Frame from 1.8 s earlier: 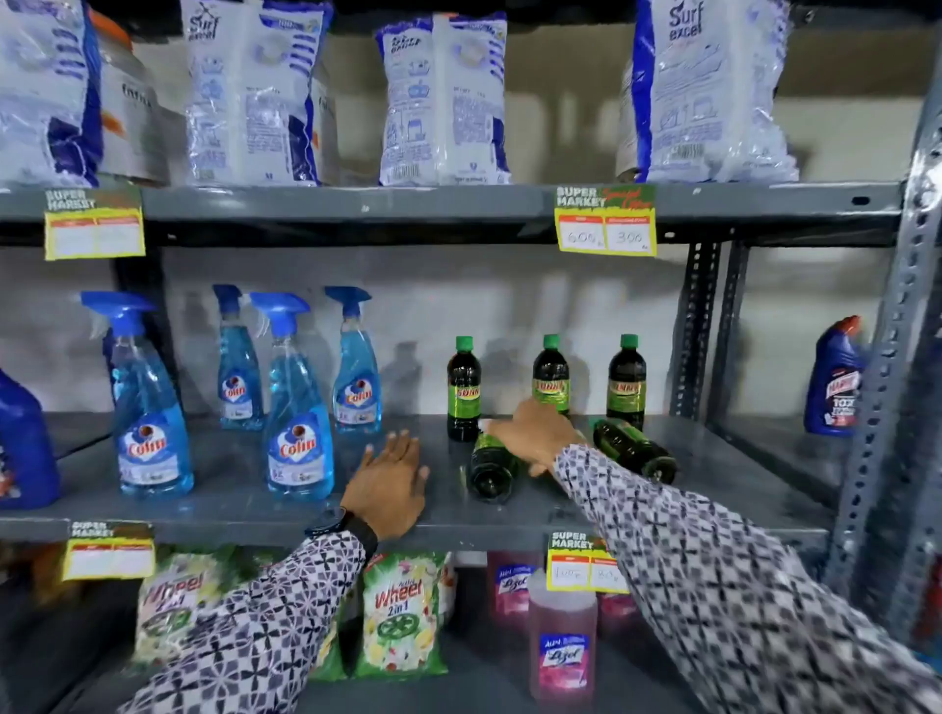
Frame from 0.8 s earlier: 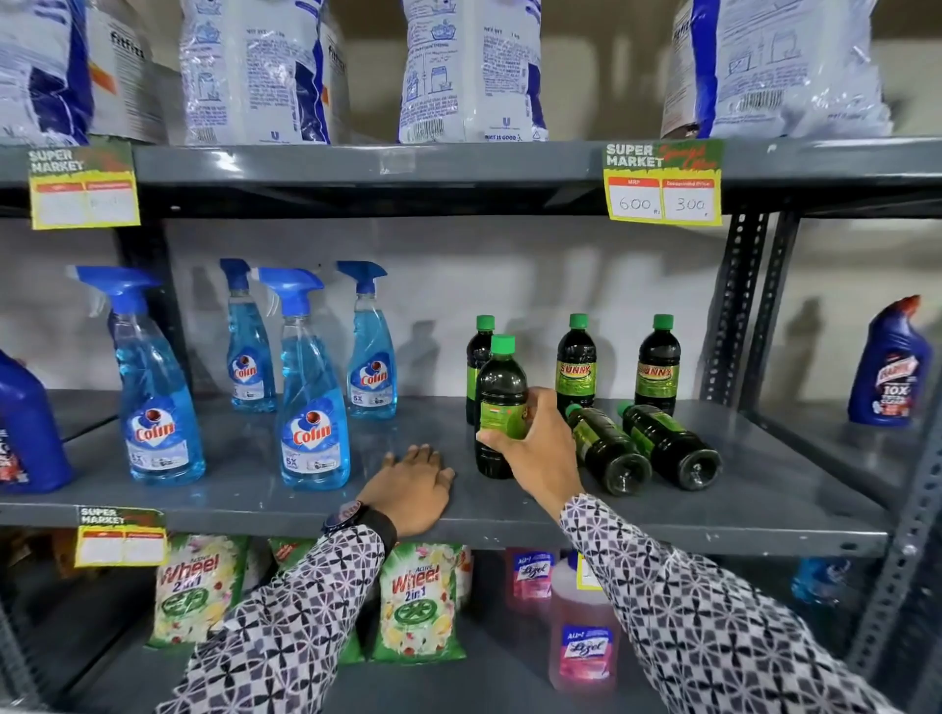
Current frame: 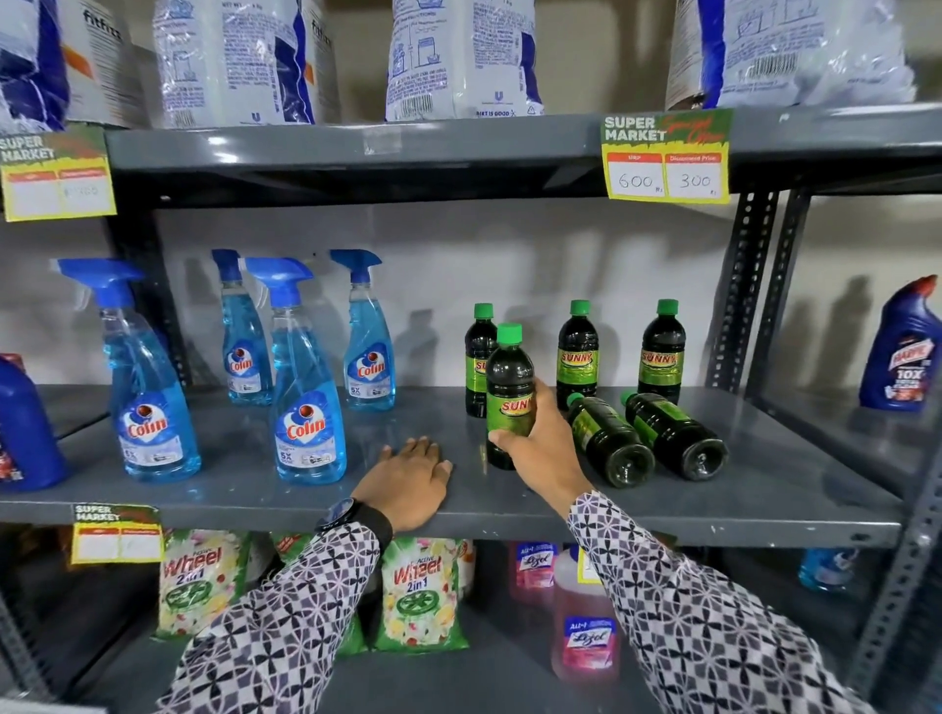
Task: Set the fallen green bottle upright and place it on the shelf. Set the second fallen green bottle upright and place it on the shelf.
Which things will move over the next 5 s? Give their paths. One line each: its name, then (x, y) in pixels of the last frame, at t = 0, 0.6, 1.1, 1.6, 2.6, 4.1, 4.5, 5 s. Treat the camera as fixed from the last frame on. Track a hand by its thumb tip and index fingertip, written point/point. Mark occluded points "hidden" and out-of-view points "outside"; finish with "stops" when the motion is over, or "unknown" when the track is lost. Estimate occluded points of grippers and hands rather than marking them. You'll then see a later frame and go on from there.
dark green Sunny bottle: (509, 400) (512, 401) (517, 427) stops
dark green Sunny bottle: (608, 440) (608, 440) (608, 440) (608, 440) (587, 396) (588, 396) (592, 407) (610, 430)
left hand: (446, 462)/(435, 441) (445, 461)/(435, 441) (442, 468)/(432, 452) (462, 464)/(455, 447) stops
right hand: (491, 438)/(520, 380) (496, 445)/(522, 388) (506, 480)/(519, 417) (612, 404)/(624, 390) (571, 423)/(597, 387) (551, 434)/(594, 396) (579, 458)/(592, 413) (594, 488)/(605, 425)

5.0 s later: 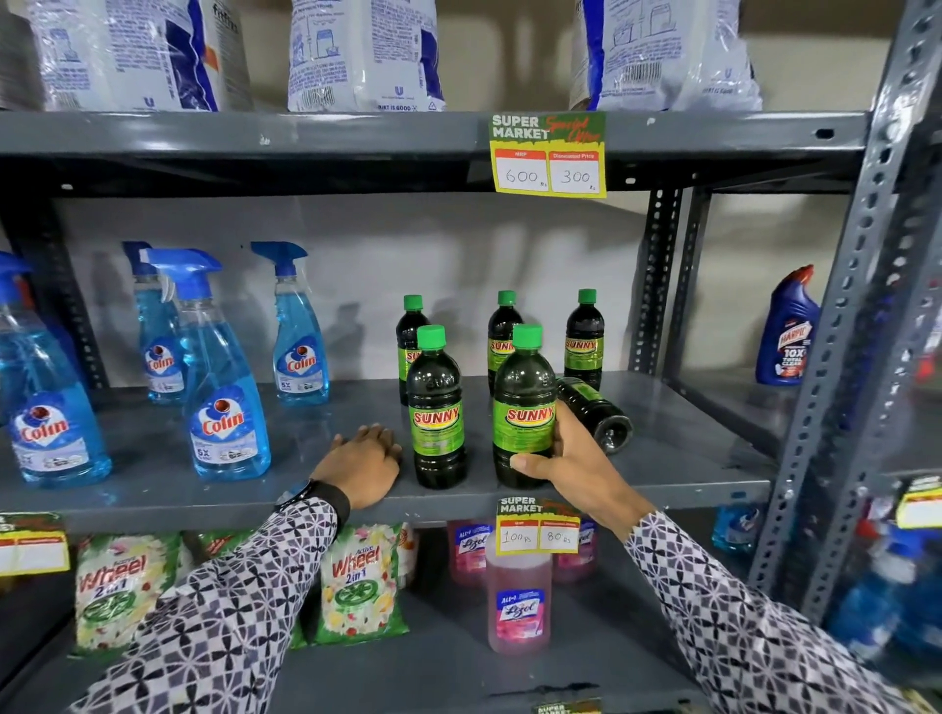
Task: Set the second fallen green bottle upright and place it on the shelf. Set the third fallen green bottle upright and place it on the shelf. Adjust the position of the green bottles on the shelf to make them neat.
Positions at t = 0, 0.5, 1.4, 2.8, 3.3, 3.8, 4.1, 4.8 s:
dark green Sunny bottle: (436, 411) (436, 411) (436, 411) (436, 411) (436, 411) (436, 411) (436, 411) (403, 410)
dark green Sunny bottle: (593, 414) (593, 414) (591, 355) (593, 374) (620, 404) stops
left hand: (393, 450)/(390, 434) (394, 449)/(391, 431) (394, 453)/(394, 435) (395, 446)/(393, 430) (392, 449)/(387, 431) (389, 437)/(393, 409) (428, 451)/(420, 403) (390, 471)/(383, 407)
right hand: (509, 466)/(519, 407) (555, 400)/(571, 365) (566, 374)/(591, 362) (569, 410)/(603, 371) (596, 447)/(630, 402) (618, 426)/(630, 411) (461, 478)/(475, 417) (400, 476)/(425, 416)

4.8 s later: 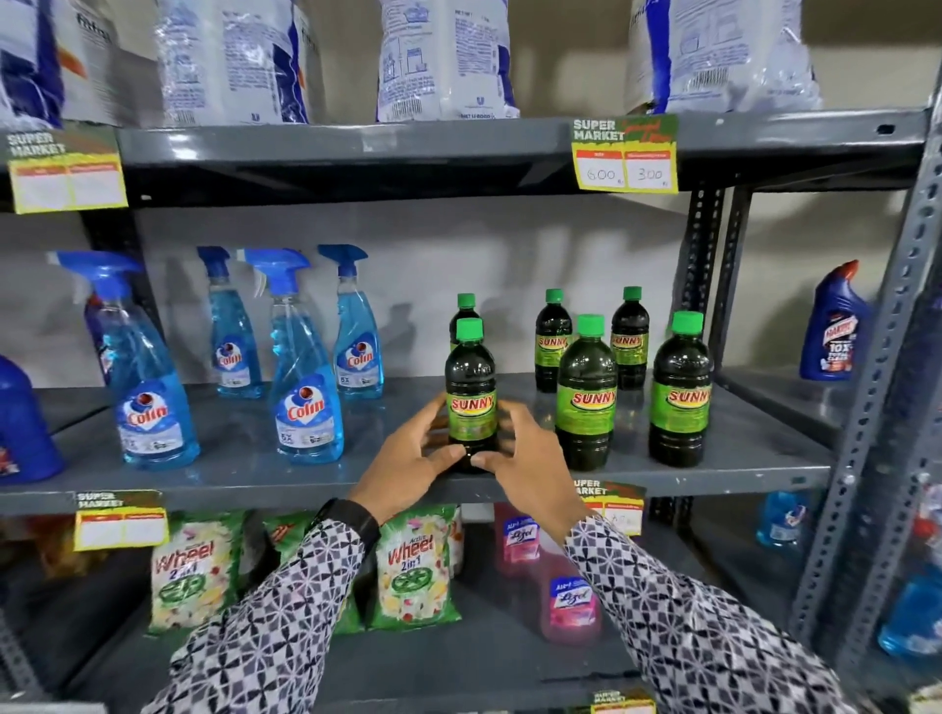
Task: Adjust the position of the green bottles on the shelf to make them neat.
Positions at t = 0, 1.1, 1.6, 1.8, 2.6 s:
dark green Sunny bottle: (586, 396) (583, 393) (605, 396) stops
dark green Sunny bottle: (681, 392) (681, 392) (681, 392) (681, 392) (715, 388)
left hand: (463, 454)/(452, 395) (579, 444)/(561, 388) (602, 445)/(577, 390) (611, 435)/(611, 406) (710, 432)/(686, 390)
right hand: (471, 459)/(491, 403) (608, 450)/(611, 400) (629, 464)/(631, 403) (705, 441)/(705, 409) (731, 435)/(727, 394)

